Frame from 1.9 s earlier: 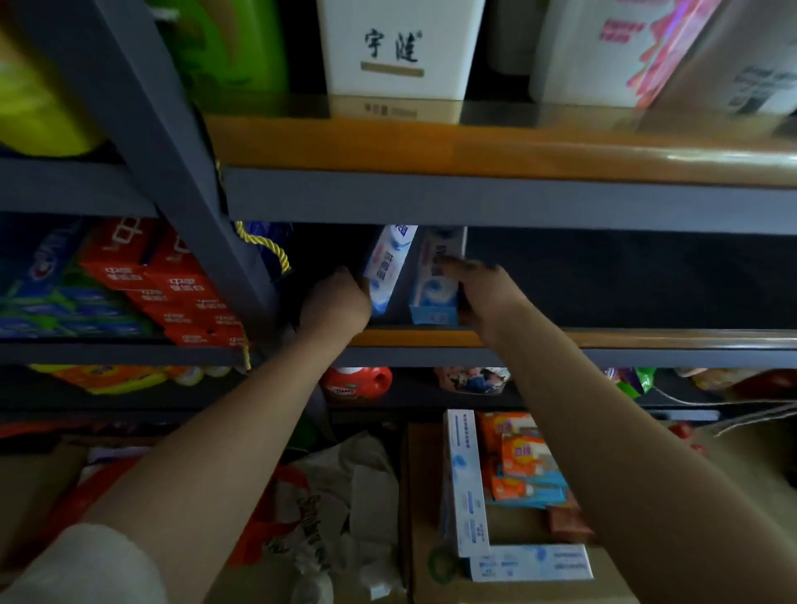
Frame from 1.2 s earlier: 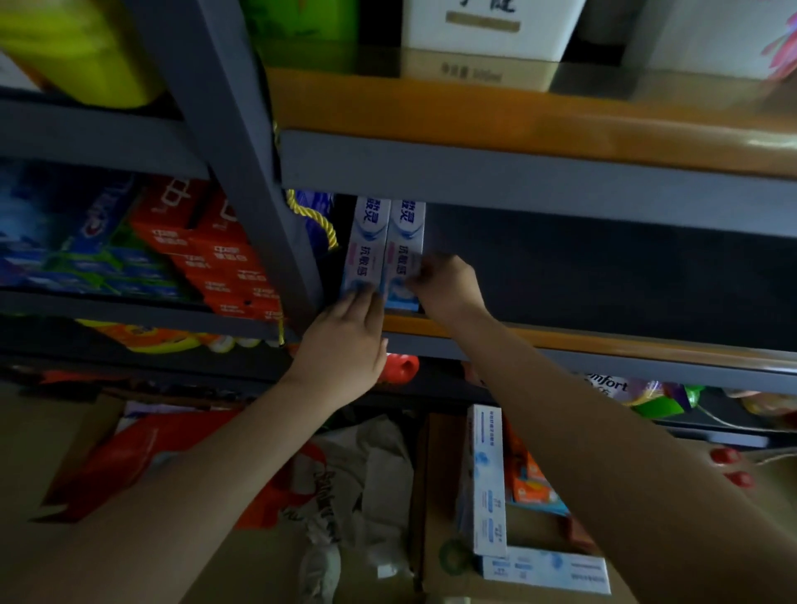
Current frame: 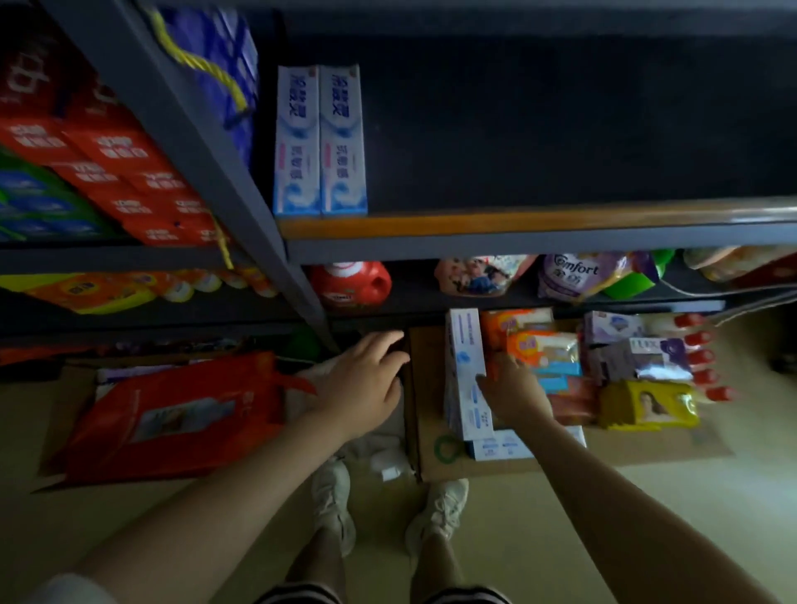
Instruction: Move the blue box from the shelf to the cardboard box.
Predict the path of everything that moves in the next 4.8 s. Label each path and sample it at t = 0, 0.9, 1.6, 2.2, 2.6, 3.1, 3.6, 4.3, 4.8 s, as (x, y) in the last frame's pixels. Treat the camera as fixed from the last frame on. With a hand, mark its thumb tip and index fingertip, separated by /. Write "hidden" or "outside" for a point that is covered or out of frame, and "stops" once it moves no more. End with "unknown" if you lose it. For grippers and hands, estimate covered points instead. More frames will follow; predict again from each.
blue and white toothpaste box: (470, 372) (570, 344) (533, 332) (462, 199) (419, 136) (384, 140) stops
blue and white toothpaste box: hidden (461, 362) (411, 336) (343, 142) (328, 127) (338, 131) (350, 126) (339, 138) (339, 138)
left hand: (399, 374)/(408, 349) (485, 406)/(446, 377) (403, 404)/(378, 354) (351, 204)/(306, 150) (353, 151)/(316, 111) (365, 192)/(326, 110) (375, 184)/(334, 115) (466, 414)/(438, 379) (460, 409)/(441, 388)
right hand: (480, 374)/(493, 362) (596, 360)/(559, 352) (539, 381)/(517, 359) (449, 229)/(448, 223) (413, 147)/(418, 151) (393, 159)/(393, 162) (450, 191)/(434, 178) (545, 437)/(540, 431) (537, 446)/(527, 417)

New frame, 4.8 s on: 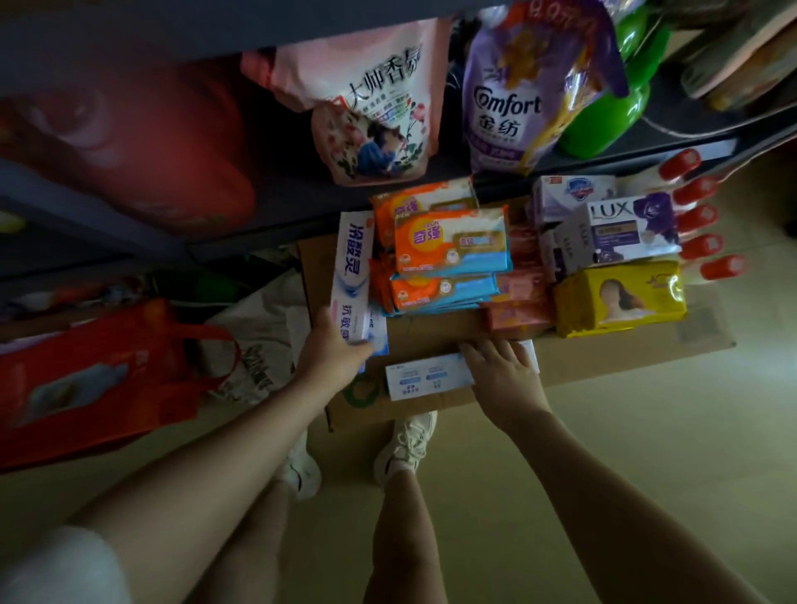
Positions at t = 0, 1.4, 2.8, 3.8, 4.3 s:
blue and white toothpaste box: (354, 276) hidden hidden outside outside
blue and white toothpaste box: (458, 371) outside outside outside outside
left hand: (368, 340)/(342, 316) outside outside outside outside
right hand: (475, 371)/(463, 337) outside outside outside outside

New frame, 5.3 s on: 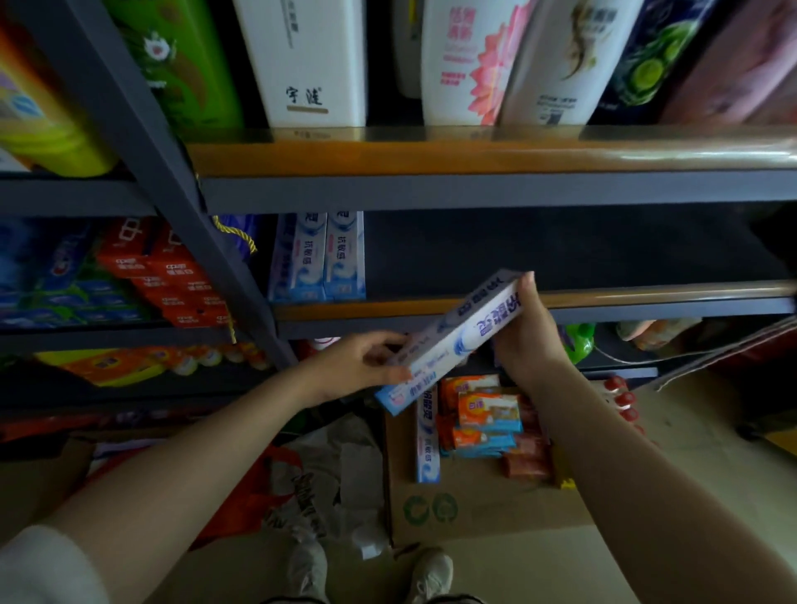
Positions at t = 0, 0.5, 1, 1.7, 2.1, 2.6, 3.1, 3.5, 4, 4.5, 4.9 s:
blue and white toothpaste box: (309, 252) (309, 252) (309, 241) (290, 248) stops
blue and white toothpaste box: (345, 252) (345, 252) (346, 254) (327, 256) (321, 247) stops
blue and white toothpaste box: (453, 340) (413, 281) (387, 254) (378, 255) stops
blue and white toothpaste box: (427, 433) (427, 433) (427, 433) (427, 433) (427, 433) (427, 433) (416, 431) (373, 417) (379, 401) (385, 262) (355, 248)
left hand: (412, 373)/(414, 340) (401, 347)/(393, 298) (332, 293)/(351, 250) (306, 281)/(323, 248) (335, 329)/(344, 303) (354, 443)/(361, 438) (349, 475)/(354, 474) (378, 469)/(371, 448) (381, 455)/(392, 433) (327, 305)/(329, 261) (306, 285)/(317, 255)
right hand: (519, 272)/(488, 284) (391, 309)/(402, 305) (394, 255)/(398, 262) (383, 259)/(388, 253) (424, 322)/(421, 313) (422, 452)/(429, 439) (410, 448)/(431, 437) (357, 448)/(383, 437) (382, 440)/(390, 392) (392, 267)/(402, 262) (353, 275)/(368, 236)

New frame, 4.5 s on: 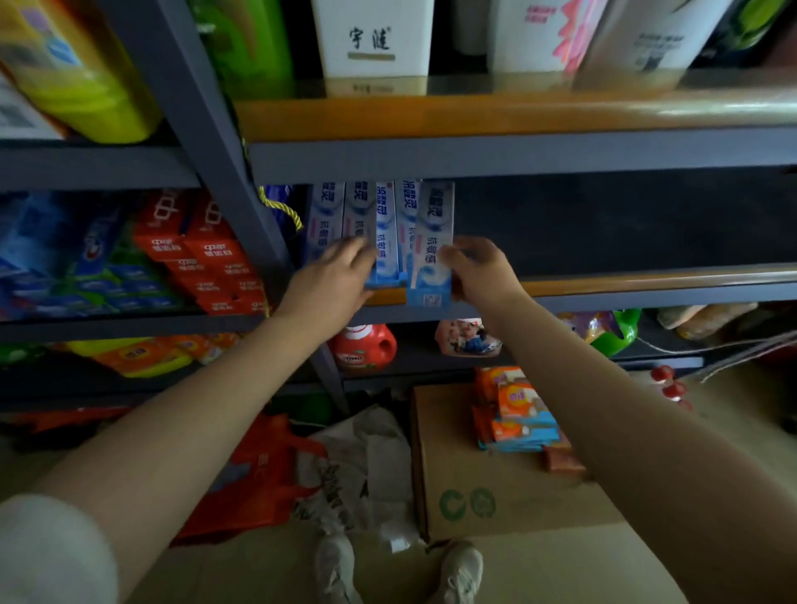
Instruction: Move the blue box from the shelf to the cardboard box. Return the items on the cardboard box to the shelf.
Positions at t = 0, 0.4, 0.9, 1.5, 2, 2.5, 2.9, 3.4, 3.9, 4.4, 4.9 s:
blue and white toothpaste box: (431, 243) (394, 229) (383, 229) (391, 238) stops
orange and blue soap pack: (523, 399) (523, 399) (523, 399) (523, 399) (523, 399) (572, 389) (572, 411) (581, 413) (575, 273) (480, 191) (472, 164)
orange and blue soap pack: hidden hidden hidden hidden hidden (518, 421) (508, 430) (518, 448) (496, 288) (425, 223) (434, 225)
left hand: (369, 290)/(371, 243) (344, 270)/(354, 237) (338, 264)/(343, 234) (430, 389)/(446, 376) (479, 422)/(476, 404) (514, 429)/(492, 400) (513, 446)/(485, 412) (511, 439)/(499, 415) (481, 271)/(468, 249) (418, 213)/(398, 180) (431, 217)/(411, 186)
right hand: (439, 248)/(447, 243) (394, 258)/(408, 217) (390, 275)/(387, 243) (535, 390)/(536, 374) (532, 422)/(530, 374) (557, 407)/(573, 391) (568, 414)/(567, 413) (582, 437)/(583, 409) (568, 283)/(588, 255) (479, 194)/(500, 164) (472, 159)/(485, 131)

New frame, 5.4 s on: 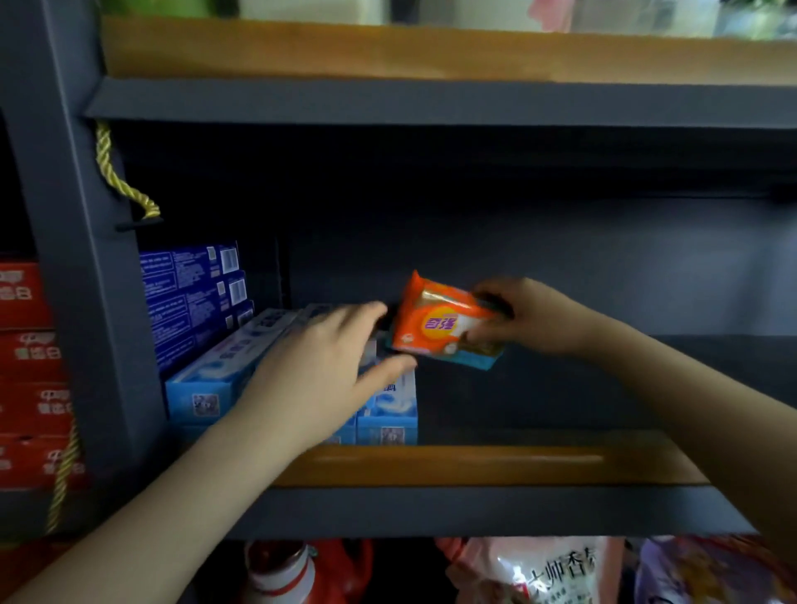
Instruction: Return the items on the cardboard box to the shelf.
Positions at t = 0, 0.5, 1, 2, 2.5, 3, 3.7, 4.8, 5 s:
orange and blue soap pack: (448, 324) (463, 332) (453, 322) stops
orange and blue soap pack: hidden hidden hidden outside outside outside (518, 339) (461, 329) (461, 329)
orange and blue soap pack: hidden hidden hidden outside outside outside (418, 348) (509, 356) (486, 352)
left hand: (414, 362)/(392, 291) (385, 391)/(385, 322) (392, 392)/(357, 350) outside outside outside (372, 278)/(359, 265) (390, 397)/(369, 340) (388, 392)/(368, 346)
right hand: (460, 335)/(455, 303) (470, 336)/(474, 292) (482, 305)/(485, 280) outside outside outside (505, 347)/(513, 311) (513, 358)/(511, 319) (486, 353)/(494, 299)

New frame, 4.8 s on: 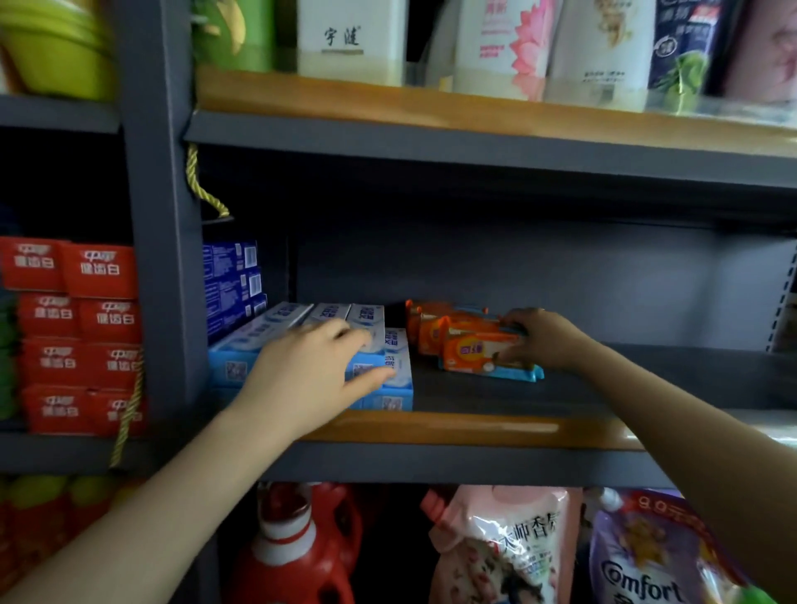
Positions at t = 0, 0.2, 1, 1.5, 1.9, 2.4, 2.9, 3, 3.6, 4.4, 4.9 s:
orange and blue soap pack: (491, 351) (471, 347) (466, 345) (466, 345) (466, 345) (466, 345) hidden hidden hidden hidden hidden
orange and blue soap pack: outside outside outside outside outside (681, 592) (559, 343) (546, 345) (479, 356) (473, 335) hidden
orange and blue soap pack: hidden hidden hidden hidden outside outside (499, 428) (462, 358) (432, 321) (495, 360) (468, 357)
left hand: (394, 368)/(374, 327) (391, 367)/(373, 332) (479, 537)/(487, 515) outside outside outside (473, 431)/(464, 365) (435, 357)/(422, 307) (405, 310)/(389, 279) (403, 368)/(376, 338) (384, 369)/(374, 337)
right hand: (494, 353)/(493, 320) (471, 348)/(480, 302) (598, 594)/(588, 587) outside outside outside/(705, 573) (562, 346)/(574, 311) (519, 337)/(529, 308) (478, 299)/(478, 295) (501, 350)/(518, 301) (478, 353)/(492, 322)

